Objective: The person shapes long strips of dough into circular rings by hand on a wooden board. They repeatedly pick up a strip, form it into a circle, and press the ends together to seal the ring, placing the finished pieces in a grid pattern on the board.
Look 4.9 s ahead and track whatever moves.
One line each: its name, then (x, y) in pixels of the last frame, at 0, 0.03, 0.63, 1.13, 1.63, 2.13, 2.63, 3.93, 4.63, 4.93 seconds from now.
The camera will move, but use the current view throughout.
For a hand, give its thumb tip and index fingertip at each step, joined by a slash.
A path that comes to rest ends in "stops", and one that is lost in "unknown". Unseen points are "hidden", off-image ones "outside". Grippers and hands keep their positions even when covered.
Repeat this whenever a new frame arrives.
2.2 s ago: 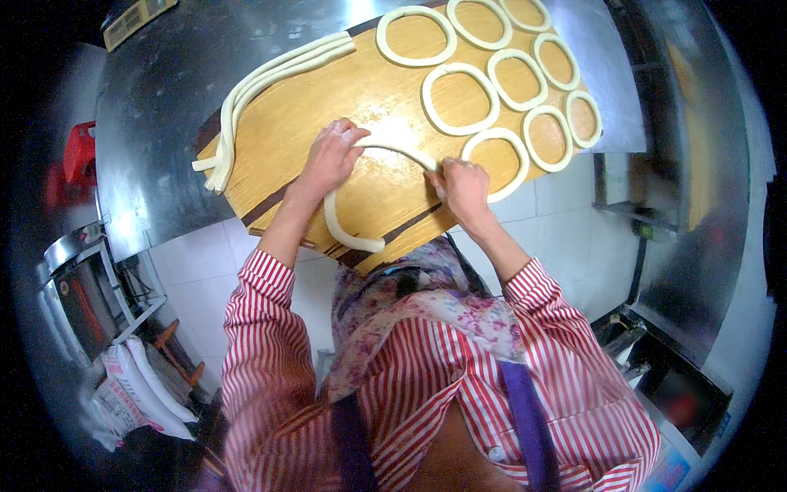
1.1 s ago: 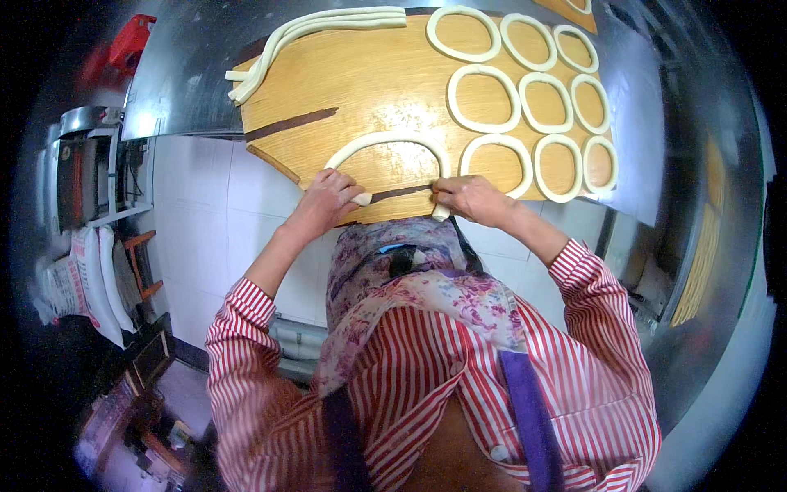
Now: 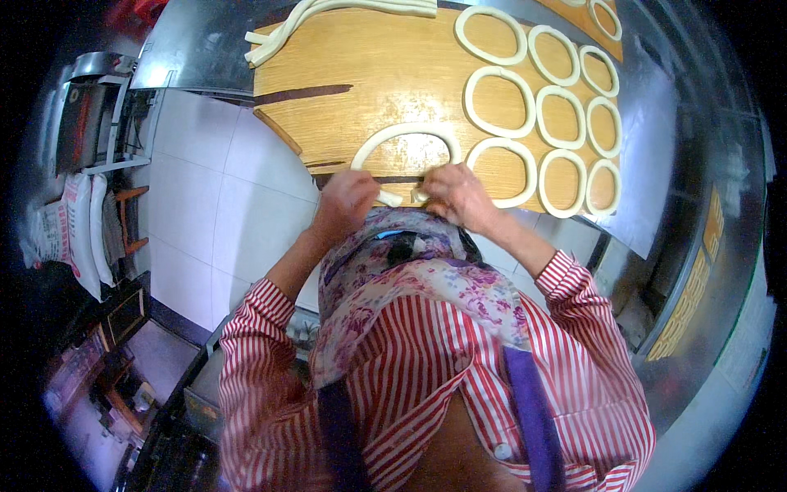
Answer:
left hand: (373, 195)/(377, 180) (376, 203)/(380, 189) (392, 198)/(401, 182) (395, 189)/(399, 178) (414, 199)/(410, 183) (402, 196)/(402, 180) (399, 191)/(397, 179) (395, 197)/(403, 179) (398, 208)/(399, 192) (402, 200)/(400, 188)
right hand: (434, 202)/(426, 186) (433, 205)/(425, 190) (425, 201)/(422, 184) (407, 198)/(410, 182) (427, 195)/(424, 183) (425, 189)/(425, 179) (421, 187)/(421, 177) (414, 200)/(415, 186) (422, 211)/(417, 191) (421, 197)/(419, 183)

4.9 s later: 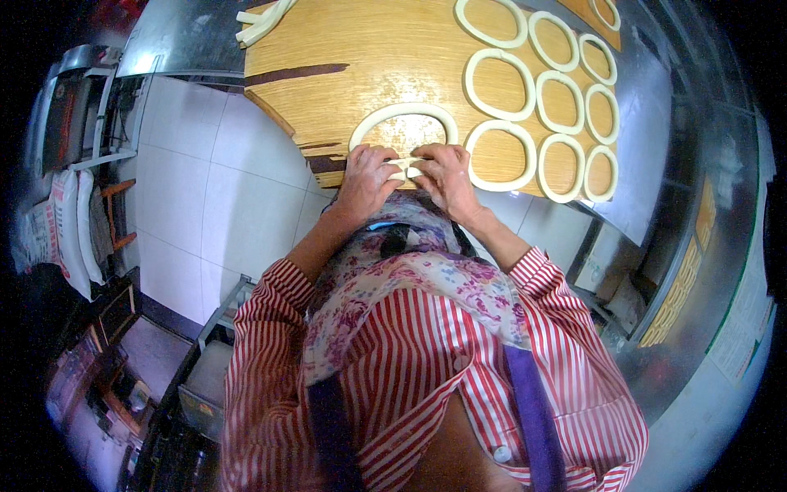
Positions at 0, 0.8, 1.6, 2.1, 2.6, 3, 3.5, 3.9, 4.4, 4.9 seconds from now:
white dough strip: (403, 108) (404, 109) (406, 109) (406, 107) (406, 106) (404, 106) (400, 109) (405, 98) (397, 195) (401, 211)
left hand: (398, 184)/(396, 172) (397, 184)/(399, 172) (403, 181)/(402, 173) (401, 172)/(401, 167) (412, 169)/(413, 151) (404, 199)/(412, 184) (369, 138)/(356, 123) (349, 154)/(355, 131) (401, 129)/(398, 106) (408, 138)/(411, 119)
right hand: (418, 180)/(417, 167) (417, 186)/(412, 170) (413, 189)/(408, 170) (409, 184)/(410, 174) (438, 186)/(440, 172) (454, 158)/(459, 141) (435, 137)/(450, 128) (462, 149)/(463, 130) (413, 136)/(419, 113) (420, 138)/(423, 124)

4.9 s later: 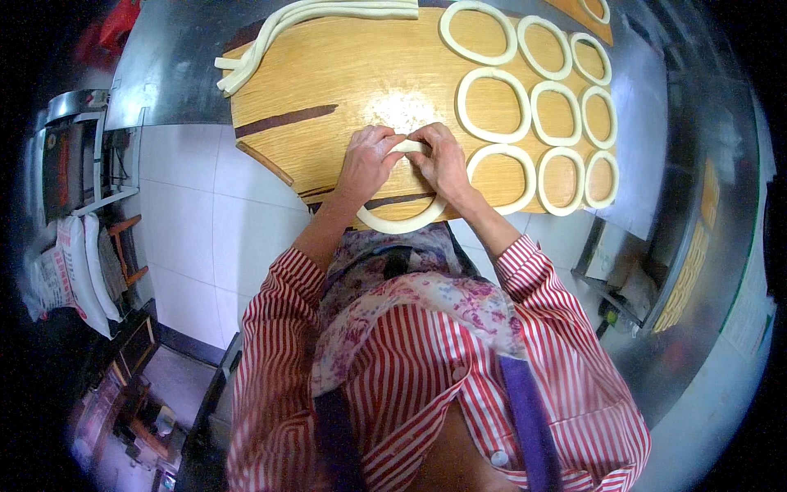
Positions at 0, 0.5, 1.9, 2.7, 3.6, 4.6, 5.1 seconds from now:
white dough strip: (305, 15) (305, 15) (305, 15) (317, 7) (326, 50) (416, 27) (412, 29)
left hand: (400, 154)/(401, 136) (409, 150)/(416, 132) (359, 174)/(354, 147) (271, 43)/(264, 34) (238, 30)/(231, 20) (370, 74)/(354, 54) (376, 60)/(361, 51)
right hand: (411, 153)/(414, 139) (433, 161)/(437, 145) (417, 144)/(414, 118) (397, 31)/(401, 12) (389, 89)/(388, 85) (446, 90)/(459, 84) (442, 68)/(460, 75)

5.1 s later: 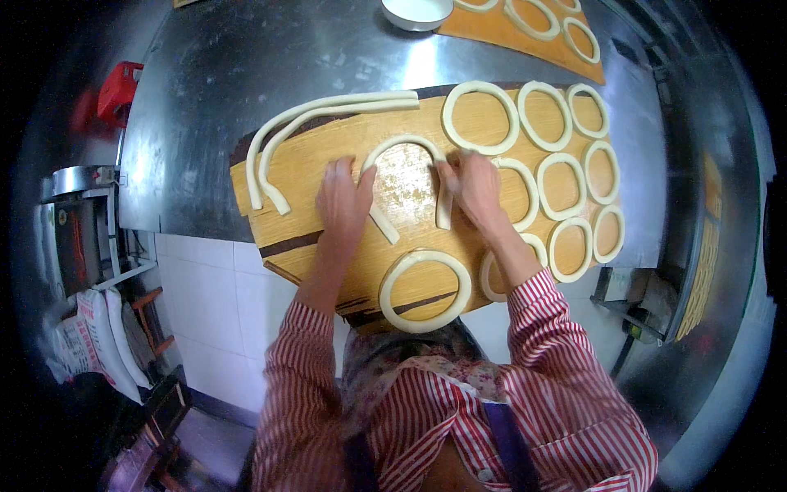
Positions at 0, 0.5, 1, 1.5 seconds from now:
left hand: (373, 173)/(357, 163) (389, 170)/(390, 163) (375, 216)/(384, 207) (389, 187)/(382, 160)
right hand: (435, 168)/(454, 170) (439, 161)/(444, 149) (458, 218)/(438, 205) (439, 177)/(433, 157)

